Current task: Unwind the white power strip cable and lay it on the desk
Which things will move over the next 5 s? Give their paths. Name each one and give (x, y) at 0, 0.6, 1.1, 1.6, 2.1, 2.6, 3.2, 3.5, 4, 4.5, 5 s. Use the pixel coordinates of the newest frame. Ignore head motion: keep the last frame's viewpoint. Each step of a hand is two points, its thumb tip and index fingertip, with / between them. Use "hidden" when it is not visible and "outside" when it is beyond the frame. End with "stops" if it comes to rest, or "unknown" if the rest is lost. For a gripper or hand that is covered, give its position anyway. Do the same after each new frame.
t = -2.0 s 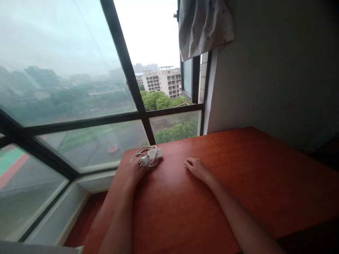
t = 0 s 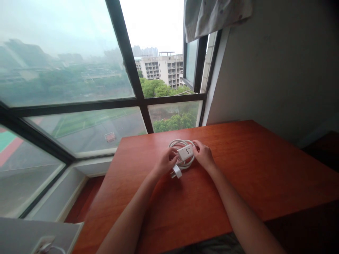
white power strip with cable: (182, 156) (178, 157) (177, 157) (182, 155) (181, 152) (172, 163) (173, 166) (175, 166) (177, 167) stops
left hand: (179, 157)/(178, 155) (175, 159)/(178, 151) (173, 157)/(175, 152) (175, 162)/(180, 149) (172, 152)/(173, 154) (168, 147)/(168, 150) (171, 153)/(172, 152) (174, 157)/(175, 158) (175, 164)/(178, 164) (174, 164)/(181, 163) (181, 158)/(183, 158)
right hand: (194, 147)/(191, 142) (195, 151)/(192, 146) (191, 148)/(189, 146) (180, 149)/(187, 141) (188, 149)/(186, 142) (174, 189)/(162, 172) (187, 154)/(184, 149) (192, 154)/(190, 150) (195, 155)/(191, 151) (181, 157)/(178, 152) (182, 155)/(179, 151)

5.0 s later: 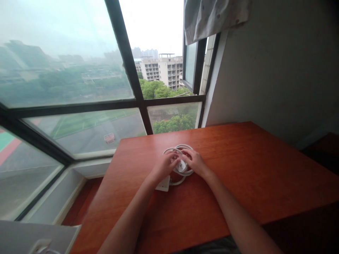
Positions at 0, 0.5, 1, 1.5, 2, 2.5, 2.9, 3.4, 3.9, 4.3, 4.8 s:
white power strip with cable: (177, 167) (174, 167) (175, 166) (179, 169) (177, 164) (172, 164) (174, 163) (173, 159) (178, 156) stops
left hand: (180, 159)/(182, 159) (170, 156)/(169, 148) (174, 156)/(171, 150) (177, 160)/(179, 155) (169, 156)/(172, 149) (163, 150)/(164, 147) (164, 152)/(165, 146) (178, 174)/(179, 174) (180, 164)/(181, 165) (181, 166)/(182, 165) (178, 164)/(175, 168)
right hand: (181, 156)/(178, 152) (181, 175)/(177, 153) (181, 164)/(179, 152) (194, 148)/(194, 144) (203, 147)/(201, 139) (202, 152)/(203, 152) (202, 150)/(199, 142) (205, 151)/(204, 143) (210, 150)/(206, 145) (209, 150)/(206, 149) (207, 146)/(202, 138)

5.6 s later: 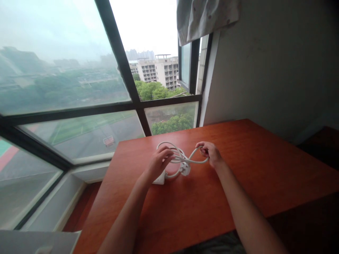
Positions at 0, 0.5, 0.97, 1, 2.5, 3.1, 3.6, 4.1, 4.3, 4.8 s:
white power strip with cable: (177, 160) (176, 163) (177, 164) (177, 165) (176, 166) (174, 166) (163, 164) (164, 162) (166, 162) (171, 164)
left hand: (174, 157)/(176, 157) (178, 159)/(179, 159) (181, 161)/(181, 161) (181, 160)/(181, 161) (175, 153)/(174, 156) (173, 152)/(172, 154) (158, 148)/(157, 150) (164, 150)/(163, 151) (167, 152)/(167, 152) (175, 159)/(179, 154)
right hand: (203, 149)/(196, 148) (189, 149)/(188, 152) (189, 151)/(187, 150) (188, 151)/(185, 150) (193, 149)/(193, 156) (183, 157)/(183, 162) (197, 145)/(194, 149) (201, 144)/(200, 144) (203, 151)/(202, 151) (209, 154)/(209, 150)

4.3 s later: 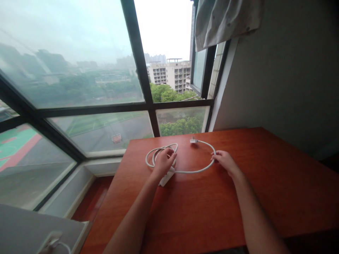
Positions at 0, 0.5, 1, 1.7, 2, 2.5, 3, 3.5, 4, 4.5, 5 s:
white power strip with cable: (174, 164) (179, 166) (178, 166) (188, 168) (187, 168) (187, 168) (188, 167) (186, 164) (187, 166) stops
left hand: (176, 154)/(176, 154) (183, 161)/(188, 157) (158, 153)/(157, 157) (174, 162)/(179, 158) (180, 171)/(182, 174) (187, 189)/(185, 173) (185, 186)/(188, 168) (185, 171)/(182, 164) (185, 180)/(182, 176) (189, 170)/(186, 162) (189, 170)/(182, 166)
right hand: (212, 156)/(211, 156) (218, 160)/(218, 156) (218, 158)/(219, 155) (198, 159)/(198, 155) (199, 159)/(197, 156) (199, 158)/(195, 157) (197, 169)/(188, 167) (192, 172)/(190, 170) (189, 169)/(190, 173) (190, 168)/(192, 174) (187, 169)/(189, 174)

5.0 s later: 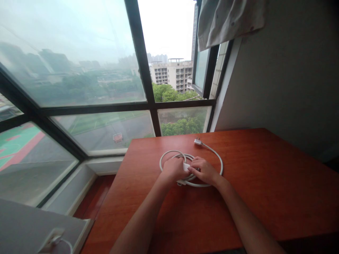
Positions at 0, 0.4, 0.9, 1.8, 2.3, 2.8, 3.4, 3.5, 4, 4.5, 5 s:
left hand: (190, 170)/(183, 166) (190, 167)/(183, 163) (180, 149)/(179, 149) (165, 146)/(162, 141) (158, 148)/(156, 143) (159, 151)/(158, 147) (170, 161)/(171, 161) (170, 160)/(170, 160) (171, 161)/(173, 160) (163, 162)/(163, 159) (162, 157)/(163, 156)
right hand: (189, 168)/(191, 174) (190, 165)/(192, 171) (191, 166)/(193, 171) (192, 166)/(191, 167) (193, 167)/(191, 168) (193, 167)/(191, 167) (199, 161)/(198, 163) (196, 162)/(195, 164) (180, 180)/(178, 179) (198, 175)/(191, 169) (202, 160)/(199, 159)

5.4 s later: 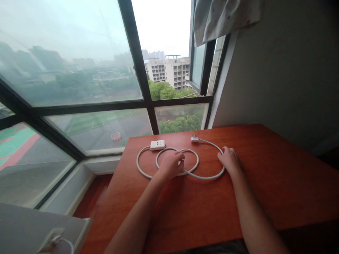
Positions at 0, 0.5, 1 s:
left hand: (181, 162)/(184, 161) (174, 156)/(175, 157) (174, 158)/(177, 158)

